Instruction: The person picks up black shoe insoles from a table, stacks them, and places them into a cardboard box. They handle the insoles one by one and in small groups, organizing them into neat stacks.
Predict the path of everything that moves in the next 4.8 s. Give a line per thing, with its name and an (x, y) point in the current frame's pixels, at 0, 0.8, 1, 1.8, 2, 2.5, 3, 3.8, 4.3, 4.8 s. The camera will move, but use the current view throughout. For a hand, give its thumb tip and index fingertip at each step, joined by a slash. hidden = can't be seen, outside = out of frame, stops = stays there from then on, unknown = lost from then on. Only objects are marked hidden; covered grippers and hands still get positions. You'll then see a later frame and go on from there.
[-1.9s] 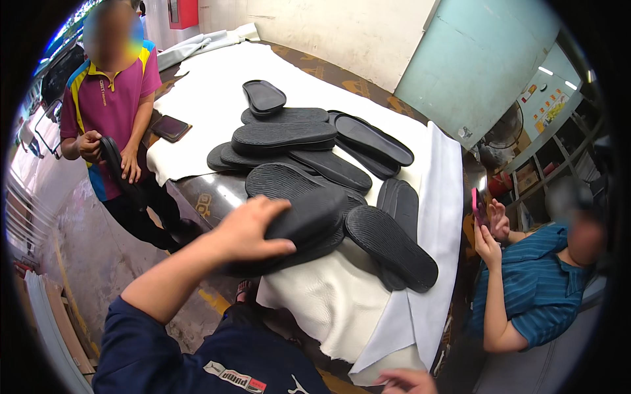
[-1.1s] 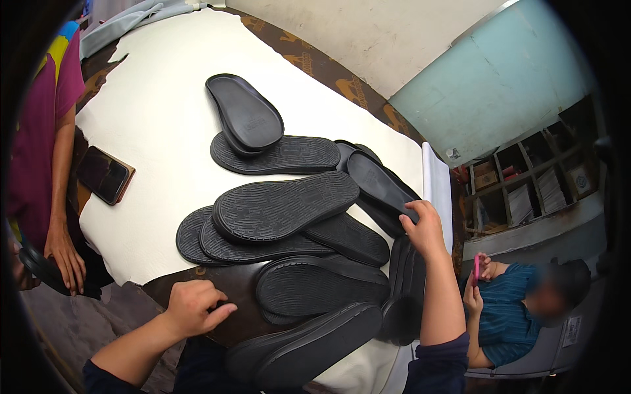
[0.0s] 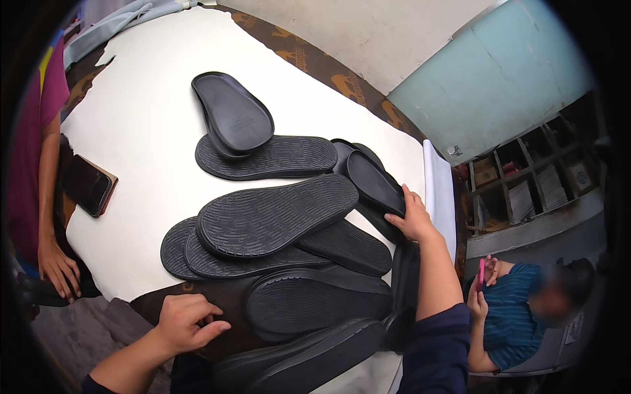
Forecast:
black rubber sole: (377, 182) (424, 133) (388, 150) (408, 177) stops
black rubber sole: (341, 155) (341, 155) (341, 155) (349, 182) (350, 186) (360, 189) stops
black rubber sole: hidden (371, 158) (371, 158) (371, 158) (371, 158) (369, 180) (377, 187) (419, 167) (442, 177) hidden
left hand: (229, 327)/(216, 316) (225, 317)/(214, 308) (223, 315)/(213, 308) (215, 312)/(205, 305) (214, 312)/(203, 305) (211, 307)/(203, 301) (217, 306)/(207, 301) (221, 304)/(212, 297) (229, 320)/(215, 316) (224, 317)/(211, 312)
right hand: (386, 220)/(407, 185) (421, 172)/(439, 155) (392, 193)/(416, 160) (366, 199)/(385, 189) (367, 204)/(384, 191) (371, 198)/(386, 197) (387, 194)/(393, 193) (452, 203)/(444, 185) (451, 192)/(456, 185) (357, 208)/(368, 183)

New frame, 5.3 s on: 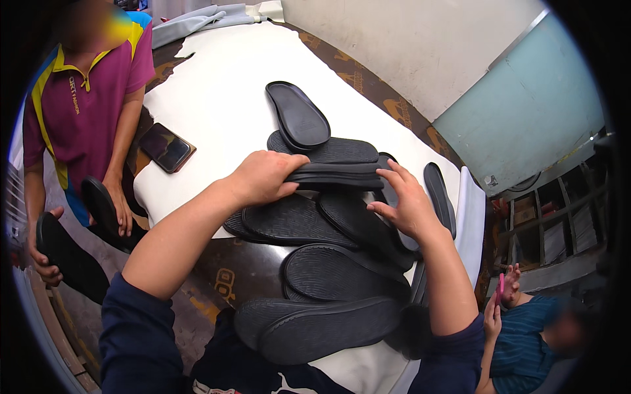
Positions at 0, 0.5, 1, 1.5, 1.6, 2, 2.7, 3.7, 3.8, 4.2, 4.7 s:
stack of black rubber soles: (330, 175) (336, 148) (381, 160) (400, 185) (470, 195) (409, 194) (462, 265) (460, 285) (464, 288) (480, 329) (480, 344)
black rubber sole: hidden hidden hidden hidden hidden hidden (401, 197) (384, 189) (390, 194) (373, 245) (373, 245)
left hand: (293, 186)/(305, 160) (330, 109)/(331, 85) (343, 170)/(375, 176) (363, 219)/(372, 201) (358, 214)/(365, 201) (365, 236)/(371, 210) (366, 263)/(389, 219) (325, 251)/(372, 222) (337, 262)/(382, 230) (387, 223)/(380, 199) (393, 202)/(378, 207)
right hand: (369, 208)/(381, 168) (382, 158)/(390, 138) (405, 186)/(418, 169) (423, 231)/(432, 234) (469, 238)/(474, 239) (430, 238)/(435, 224) (443, 273)/(426, 253) (455, 285)/(450, 265) (460, 287)/(455, 264) (487, 323)/(492, 294) (486, 345)/(494, 318)

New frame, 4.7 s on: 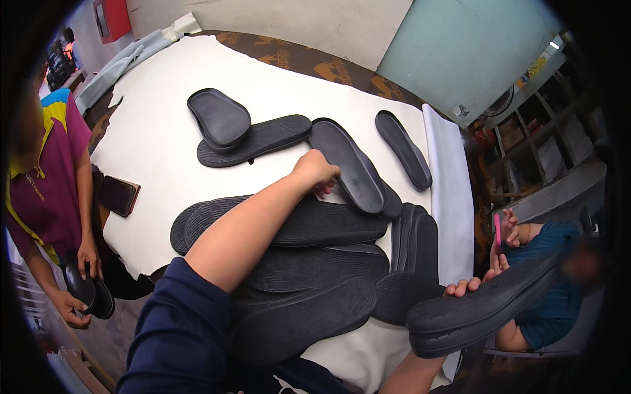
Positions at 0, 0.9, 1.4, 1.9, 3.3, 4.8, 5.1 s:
black rubber sole: (347, 165) (470, 326) (416, 309) (359, 299) hidden hidden hidden
black rubber sole: (388, 200) (358, 174) (355, 171) (255, 277) (128, 206) (146, 164) (146, 164)
stack of black rubber soles: (483, 305) (481, 332) (433, 325) (388, 319) (435, 272) (461, 324) (445, 324)
black rubber sole: (325, 223) (325, 223) (325, 223) (325, 223) (325, 223) (115, 174) (122, 237)
left hand: (341, 167)/(328, 178) (362, 196)/(388, 174) (355, 172)/(381, 126) (231, 251)/(251, 247) (121, 216)/(125, 208) (97, 55)/(92, 57) (141, 151)/(138, 137)
right hand: (492, 304)/(493, 270) (479, 337)/(472, 309) (441, 336)/(432, 319) (407, 325)/(391, 308) (458, 305)/(459, 269) (474, 339)/(465, 314) (460, 339)/(447, 317)

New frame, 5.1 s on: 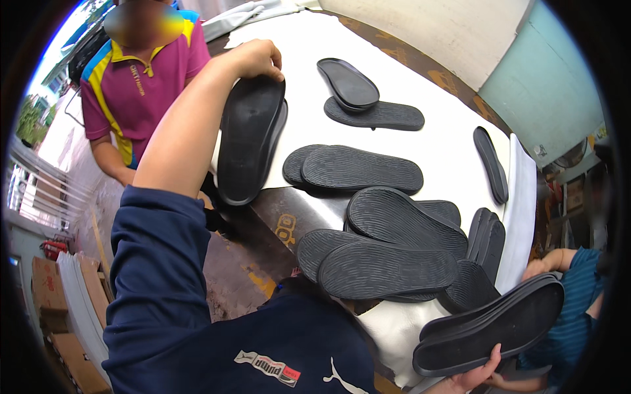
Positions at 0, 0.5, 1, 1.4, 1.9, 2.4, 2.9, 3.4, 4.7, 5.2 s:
stack of black rubber soles: (490, 327) (487, 325) (488, 307) (489, 300) (483, 307) (487, 300) (493, 303) (492, 312) (508, 320) (502, 321)
black rubber sole: (249, 136) (235, 166) (235, 166) (235, 166) (235, 166) hidden hidden hidden hidden hidden
black rubber sole: (362, 169) (366, 167) (342, 96) (345, 173) (249, 142) (217, 151) (217, 151) hidden hidden hidden
black rubber sole: (294, 165) (294, 165) (294, 165) (294, 165) (294, 165) (338, 122) (294, 100) (254, 139) (307, 174) (307, 174)
left hand: (281, 81)/(278, 70) (335, 192)/(355, 141) (282, 104)/(332, 118) (316, 173)/(317, 164) (276, 93)/(257, 80) (314, 111)/(319, 97) (281, 85)/(274, 83) (241, 140)/(234, 122) (305, 199)/(306, 164) (332, 298)/(371, 244)
right hand: (499, 345)/(493, 323) (493, 352)/(494, 327) (500, 333)/(497, 308) (504, 322)/(502, 296) (490, 332)/(495, 307) (498, 327)/(499, 300) (505, 326)/(501, 299) (505, 331)/(499, 308) (516, 338)/(517, 312) (508, 345)/(510, 317)

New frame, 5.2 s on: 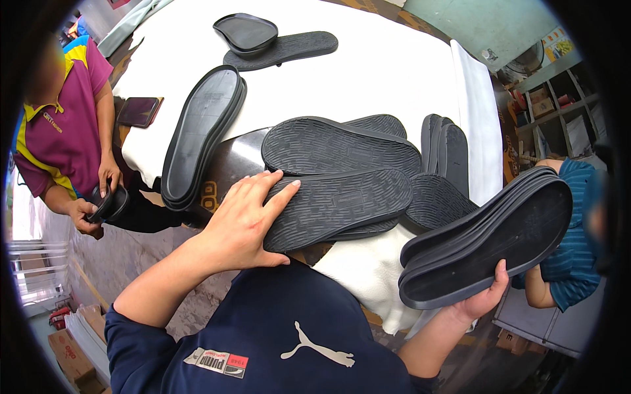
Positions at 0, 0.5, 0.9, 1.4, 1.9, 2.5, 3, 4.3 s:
black rubber sole: (333, 209) (333, 204) (278, 105) (294, 73) (250, 93) (184, 115) (159, 145) (236, 220)
stack of black rubber soles: (488, 239) (483, 235) (462, 223) (458, 241) (395, 272) stops
small stack of black rubber soles: (235, 213) (235, 213) (235, 213) (235, 213) (235, 213) (235, 213) (235, 213) (318, 213)
left hand: (278, 255)/(295, 184) (276, 243)/(292, 185) (206, 90)/(213, 76) (299, 102)/(302, 94) (231, 101)/(239, 94) (160, 122)/(165, 110) (148, 162)/(155, 149) (215, 252)/(222, 237)
right hand: (503, 267)/(498, 233) (495, 260)/(492, 234) (474, 240)/(472, 218) (459, 267)/(460, 235) (406, 275)/(407, 246) unknown

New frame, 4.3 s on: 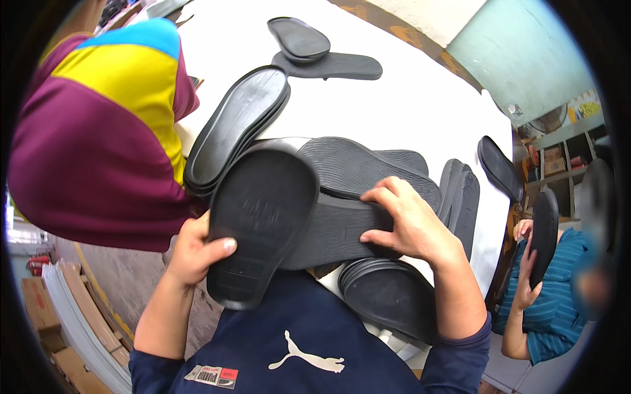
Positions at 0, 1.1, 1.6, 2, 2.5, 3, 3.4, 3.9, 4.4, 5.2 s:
black rubber sole: (261, 222) (280, 183) (283, 182) (285, 151) stops
small stack of black rubber soles: (340, 231) (405, 210) stops
small stack of black rubber soles: (456, 197) (451, 213) (475, 206) (471, 180) (345, 135) (352, 148) (374, 185) (285, 175) (272, 162) (234, 204)
left hand: (233, 247)/(242, 235) (254, 184)/(266, 170) (261, 187)/(255, 162) (409, 185)/(424, 88) (304, 134)/(325, 140) (287, 144)/(328, 149) (306, 165)/(346, 179) (303, 164)/(357, 156) (282, 169)/(337, 137) (222, 222)/(228, 189)
right hand: (365, 237)/(365, 196) (423, 256)/(458, 226) (477, 247)/(491, 221) (545, 189)/(532, 148) (406, 97)/(422, 81) (379, 167)/(384, 134) (396, 219)/(409, 177) (318, 291)/(362, 239) (471, 307)/(472, 297) (475, 263)/(477, 250)

